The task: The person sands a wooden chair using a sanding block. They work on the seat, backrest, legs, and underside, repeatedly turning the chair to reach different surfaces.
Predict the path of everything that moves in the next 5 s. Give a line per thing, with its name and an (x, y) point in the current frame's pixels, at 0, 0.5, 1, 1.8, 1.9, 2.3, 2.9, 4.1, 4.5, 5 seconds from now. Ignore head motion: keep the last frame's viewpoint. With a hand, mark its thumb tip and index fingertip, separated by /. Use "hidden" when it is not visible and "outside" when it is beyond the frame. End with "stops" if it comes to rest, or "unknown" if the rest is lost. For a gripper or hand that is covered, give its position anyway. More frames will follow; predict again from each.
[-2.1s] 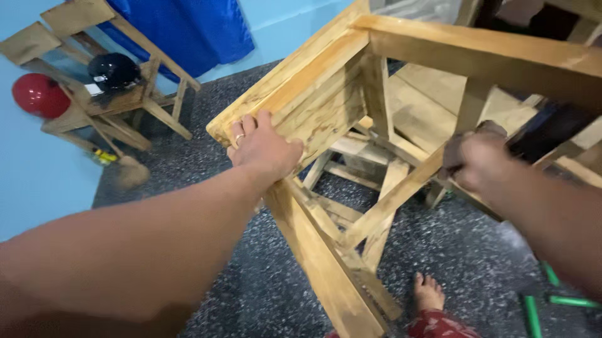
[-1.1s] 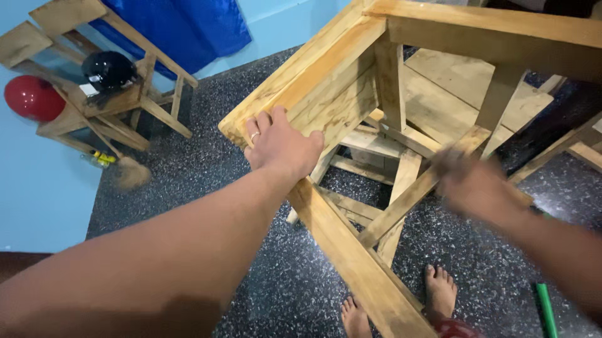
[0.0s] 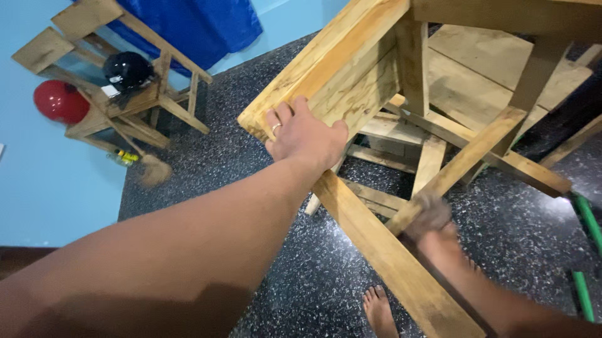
unfinished wooden chair: (397, 105) (394, 108) (394, 109) (394, 112) (392, 112) (376, 130) (412, 120) (454, 154) (485, 162) (379, 153)
crumpled gray-brown sanding pad: (428, 214) (424, 204) (393, 210) (436, 209) (442, 209) (462, 208) (450, 152) outside outside (490, 12)
left hand: (343, 126)/(300, 99) (341, 127)/(299, 100) (341, 124)/(297, 97) (341, 116)/(298, 92) (339, 115)/(296, 91) (319, 126)/(277, 101) (320, 126)/(330, 120) (240, 59)/(241, 70) (202, 53)/(268, 37) outside
right hand: (425, 219)/(419, 205) (416, 209)/(422, 215) (392, 219)/(387, 218) (388, 247)/(398, 229) (397, 243)/(407, 226) (472, 204)/(465, 195) (460, 141)/(443, 144) outside outside (521, 81)/(487, 54)

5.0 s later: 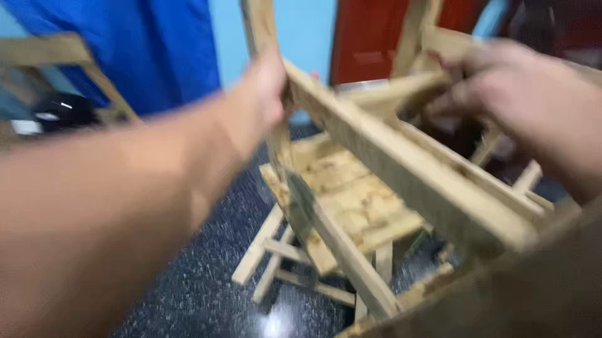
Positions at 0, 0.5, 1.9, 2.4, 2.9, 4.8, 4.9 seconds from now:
unfinished wooden chair: (372, 183) (368, 156) (349, 203) (321, 214) (331, 209) (399, 100) (404, 99)
crumpled gray-brown sanding pad: (440, 94) hidden (378, 194) (342, 217) (347, 216) (499, 57) (495, 64)
left hand: (280, 50)/(301, 67) (318, 99)/(316, 112) (315, 147)/(317, 152) (253, 192)/(250, 211) (244, 204)/(243, 211) outside outside
right hand: (459, 125)/(440, 114) (408, 122)/(399, 111) (389, 179)/(384, 180) (358, 210)/(354, 215) (359, 201)/(346, 218) (522, 26)/(515, 23) (527, 28)/(520, 26)

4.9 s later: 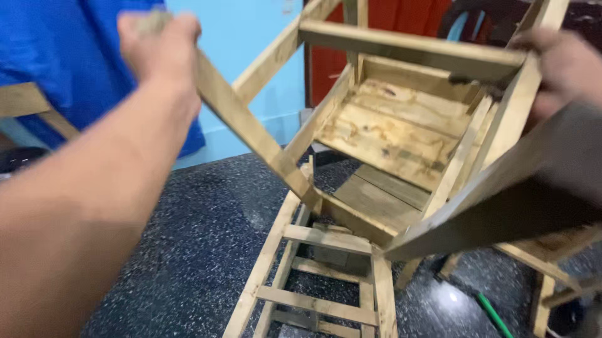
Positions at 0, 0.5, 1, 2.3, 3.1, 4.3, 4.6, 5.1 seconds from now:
unfinished wooden chair: (390, 136) (404, 154) (408, 139) (411, 142) (464, 137) outside outside outside
crumpled gray-brown sanding pad: (489, 83) (507, 120) (542, 77) (528, 95) hidden (492, 152) (493, 76) (496, 43)
left hand: (195, 23)/(159, 14) (241, 28)/(211, 12) (233, 34)/(203, 17) (225, 36)/(195, 25) outside (533, 47)/(478, 56) (528, 57)/(480, 64) (536, 55)/(476, 60)
right hand: (523, 42)/(512, 37) (573, 61)/(561, 70) (531, 84)/(529, 82) (508, 97)/(525, 78) (485, 53)/(487, 53) (504, 152)/(494, 141) (491, 79)/(473, 82) (492, 52)/(474, 51)

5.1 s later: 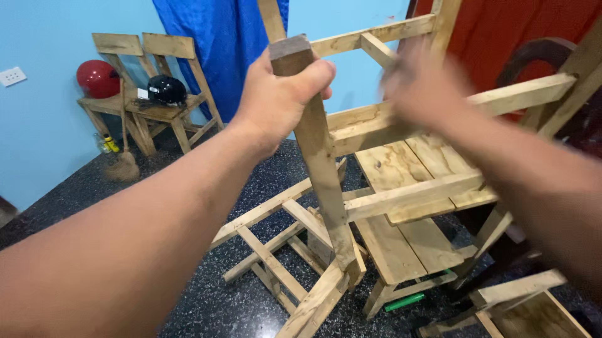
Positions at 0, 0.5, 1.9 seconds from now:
unfinished wooden chair: (414, 164) (405, 167) (386, 149)
crumpled gray-brown sanding pad: (400, 75) (392, 73) (368, 180)
right hand: (389, 79)/(388, 77) (403, 59)/(396, 39) (373, 175)/(364, 168)

